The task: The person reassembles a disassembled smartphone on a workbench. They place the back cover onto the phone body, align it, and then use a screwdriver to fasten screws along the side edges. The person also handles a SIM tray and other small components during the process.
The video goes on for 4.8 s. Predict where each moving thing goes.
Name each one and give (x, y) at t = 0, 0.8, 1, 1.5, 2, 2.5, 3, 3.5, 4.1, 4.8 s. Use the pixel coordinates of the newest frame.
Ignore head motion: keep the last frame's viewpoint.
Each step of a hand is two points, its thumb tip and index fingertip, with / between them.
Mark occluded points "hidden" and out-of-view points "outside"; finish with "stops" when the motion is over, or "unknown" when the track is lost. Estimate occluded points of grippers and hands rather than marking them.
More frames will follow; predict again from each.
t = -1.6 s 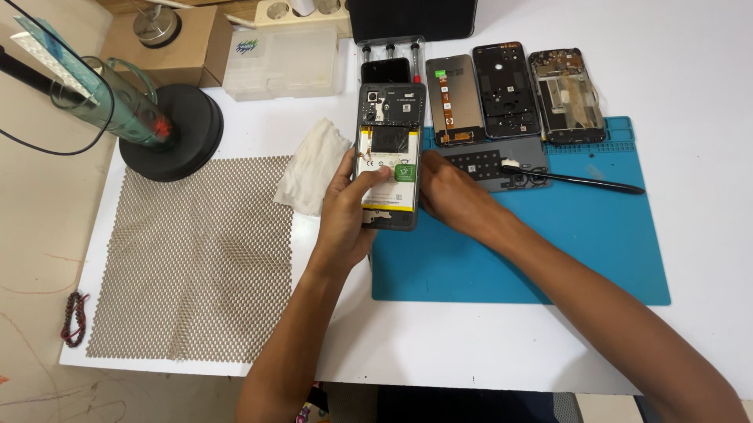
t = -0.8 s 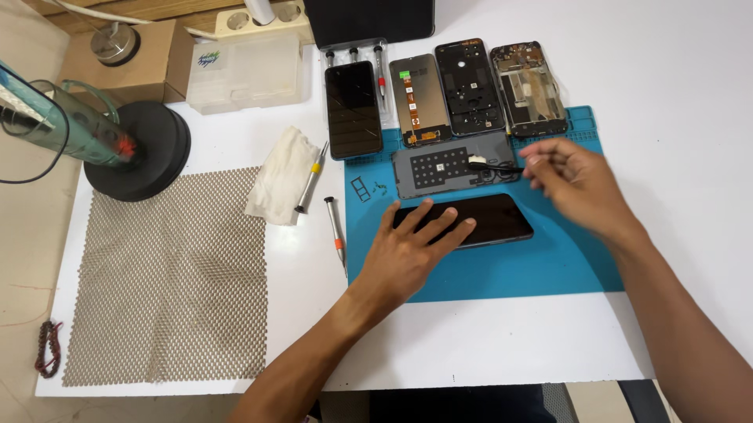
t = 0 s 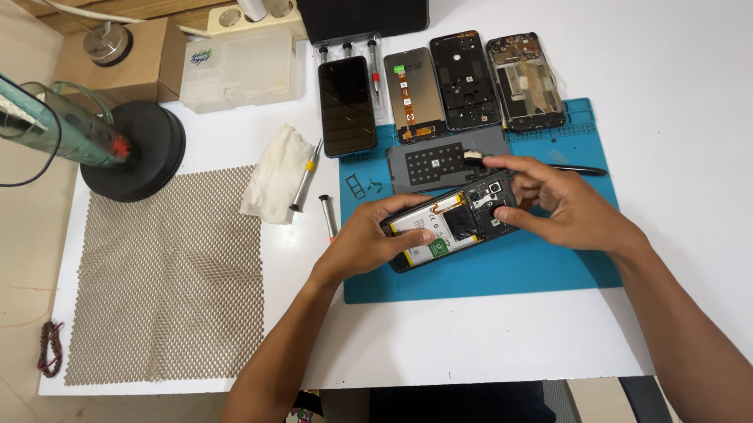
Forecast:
black smartphone with exposed battery: (452, 221) (458, 227) (458, 228) (459, 230) (446, 234) (436, 231) stops
silver screwdriver with orange band: (329, 223) (329, 223) (329, 223) (321, 240) (399, 205) (461, 204) (464, 205) (467, 206) (470, 210) (464, 210)
left hand: (432, 240)/(432, 207) (440, 238)/(428, 201) (411, 205)/(401, 184) (340, 227)/(330, 231) (416, 207)/(382, 153) (460, 225)/(456, 186) (466, 240)/(483, 206) (468, 225)/(472, 187) (470, 225)/(468, 190) (473, 229)/(476, 188)
right hand: (500, 219)/(485, 165) (502, 269)/(502, 192) (493, 264)/(497, 185) (483, 238)/(489, 197) (474, 279)/(471, 192) (471, 276)/(466, 197) (474, 278)/(468, 192) (464, 233)/(471, 185) stops

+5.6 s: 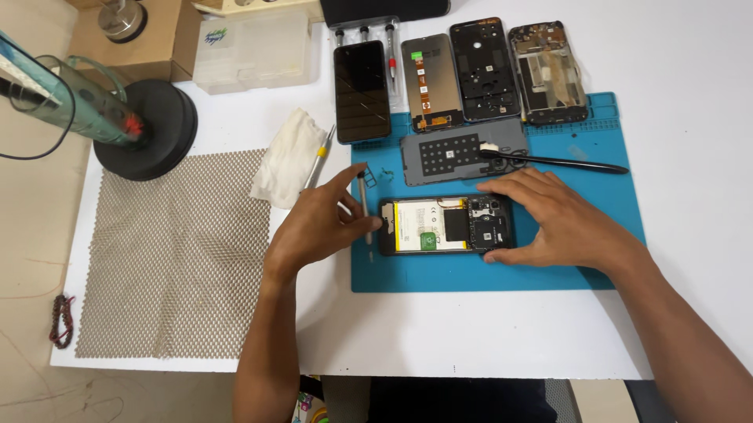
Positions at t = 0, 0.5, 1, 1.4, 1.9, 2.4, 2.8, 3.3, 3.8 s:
black smartphone with exposed battery: (446, 224) (443, 221) (469, 217) (469, 213) (442, 172) (552, 188) (540, 189) (521, 192) (520, 187)
left hand: (374, 229)/(360, 166) (364, 214)/(349, 167) (426, 233)/(443, 212) (434, 229)/(452, 217) (424, 199)/(418, 177) (465, 224)/(466, 212) (467, 223)/(458, 220) (384, 171)/(380, 171) (442, 206)/(453, 193)
right hand: (485, 269)/(480, 186) (490, 258)/(474, 184) (500, 242)/(511, 168) (540, 184)/(539, 168) (506, 193)/(521, 193) (566, 143)/(561, 133) (554, 146)/(549, 135) (541, 153)/(533, 146) (549, 150)/(538, 145)

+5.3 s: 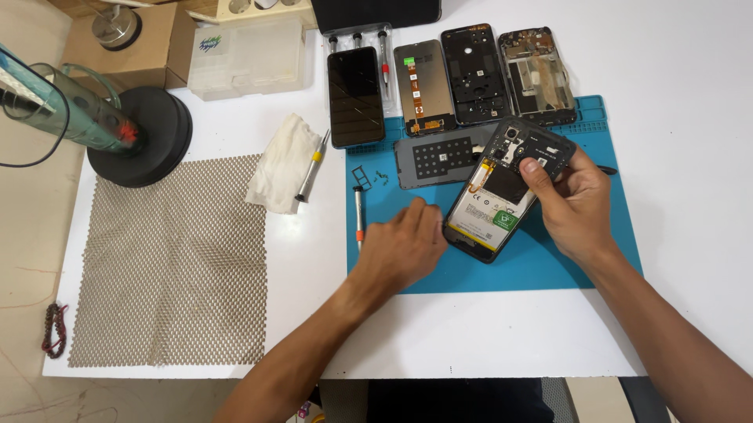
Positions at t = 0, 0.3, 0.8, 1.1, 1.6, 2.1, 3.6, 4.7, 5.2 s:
black smartphone with exposed battery: (509, 190) (510, 191) (510, 190) (511, 189) (508, 188) (509, 188) (498, 195) (441, 178) (458, 183)
black brush with white bristles: (608, 170) (608, 170) (608, 170) (608, 170) (608, 170) (608, 170) (608, 170) (551, 151) (545, 143)
left hand: (434, 225)/(427, 225) (438, 232)/(435, 227) (444, 239)/(438, 225) (444, 232)/(434, 221) (431, 221)/(424, 219) (438, 233)/(436, 226) (453, 224)/(447, 194) (451, 218)/(421, 159) (459, 225)/(439, 166)
right hand: (527, 164)/(526, 147) (525, 166)/(525, 147) (523, 167)/(526, 153) (522, 168)/(526, 150) (522, 167)/(525, 146) (523, 165)/(526, 145) (525, 165)/(521, 145) (551, 158)/(547, 137) (562, 154)/(539, 135)

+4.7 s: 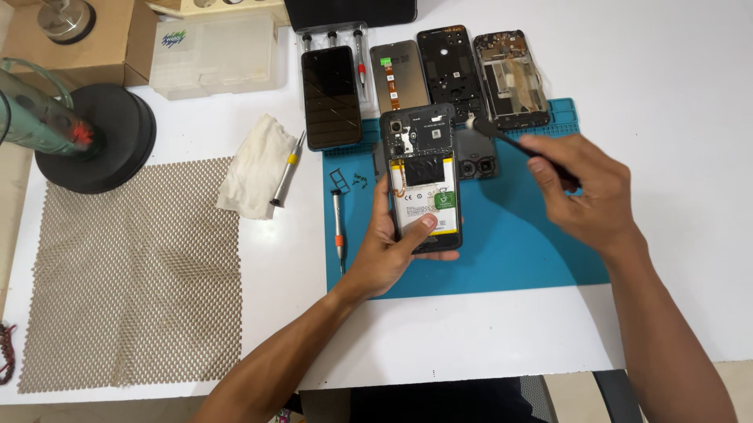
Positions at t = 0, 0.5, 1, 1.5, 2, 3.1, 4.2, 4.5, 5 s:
black smartphone with exposed battery: (422, 180) (439, 185) (429, 181) (421, 176) (419, 175) (426, 180) (439, 188) (430, 183) (442, 185)
black brush with white bristles: (529, 153) (523, 144) (495, 181) (489, 223) (482, 231) (486, 225) (546, 152) (550, 167) (535, 168)
left hand: (433, 220)/(402, 161) (441, 227)/(420, 168) (435, 221)/(414, 164) (421, 225)/(399, 159) (412, 217)/(397, 160) (403, 205)/(407, 163) (416, 204)/(423, 169) (413, 210)/(412, 166) (433, 233)/(422, 165)
right hand: (529, 160)/(526, 138) (540, 155)/(518, 137) (513, 198)/(485, 181) (504, 238)/(470, 219) (494, 243)/(462, 231) (496, 242)/(469, 225) (549, 163)/(553, 151) (544, 169)/(555, 165) (477, 199)/(499, 135)

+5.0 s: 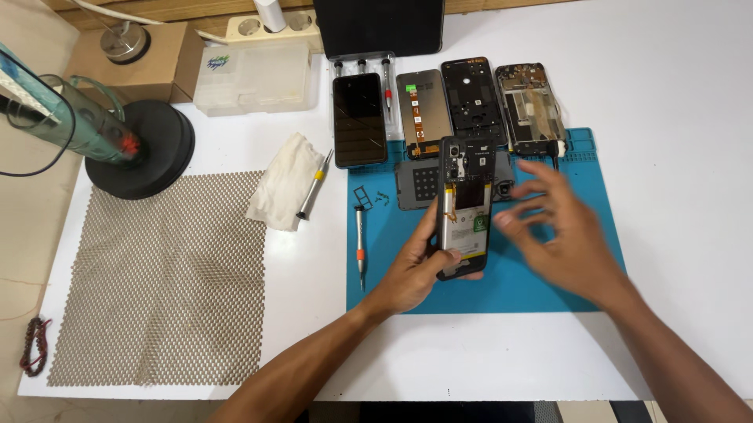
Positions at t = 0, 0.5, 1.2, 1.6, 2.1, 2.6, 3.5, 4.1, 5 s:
black smartphone with exposed battery: (466, 208) (480, 217) (512, 214) (517, 212) (508, 216) (504, 219) (501, 235) (475, 238) (493, 247)
silver screwdriver with yellow band: (316, 184) (316, 184) (316, 184) (316, 184) (316, 184) (316, 184) (316, 184) (319, 184) (417, 227)
left hand: (455, 254)/(448, 188) (489, 298)/(473, 209) (495, 313)/(488, 235) (486, 308)/(478, 235) (482, 306)/(479, 235) (479, 268)/(480, 250) (408, 249)/(404, 244) (323, 194)/(312, 188) (441, 214)/(451, 206)
right hand: (501, 223)/(524, 164) (486, 227)/(493, 167) (556, 200)/(490, 176) (556, 199)/(496, 173) (545, 198)/(486, 177) (510, 201)/(479, 187) (501, 207)/(484, 210) (472, 213)/(456, 209) (492, 211)/(478, 213)

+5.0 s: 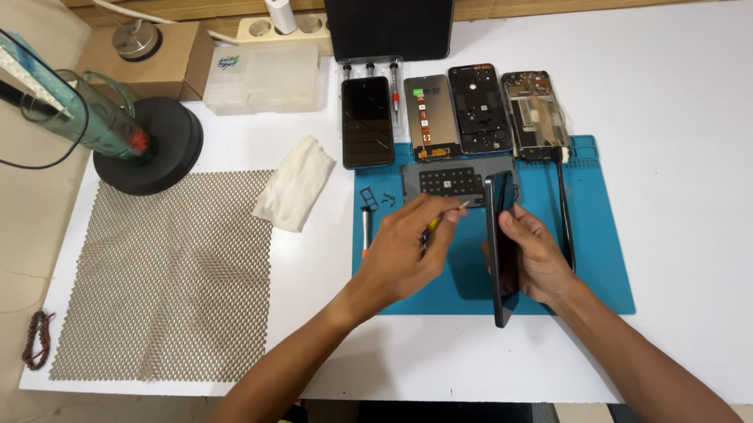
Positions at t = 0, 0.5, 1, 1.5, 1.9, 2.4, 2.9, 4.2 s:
silver screwdriver with yellow band: (433, 226) (449, 213) (454, 213) hidden hidden hidden hidden hidden
left hand: (457, 213)/(467, 205) (483, 205)/(483, 198) (477, 210)/(476, 202) (455, 222)/(447, 227) (448, 225)/(448, 228) (484, 214)/(482, 209) (447, 243)/(448, 232) (474, 243)/(480, 210)
right hand: (503, 212)/(487, 214) (507, 214)/(489, 211) (503, 217)/(490, 203) (488, 233)/(492, 205) (490, 235)/(497, 202) (508, 222)/(490, 216) (483, 241)/(494, 206) (514, 239)/(502, 215)

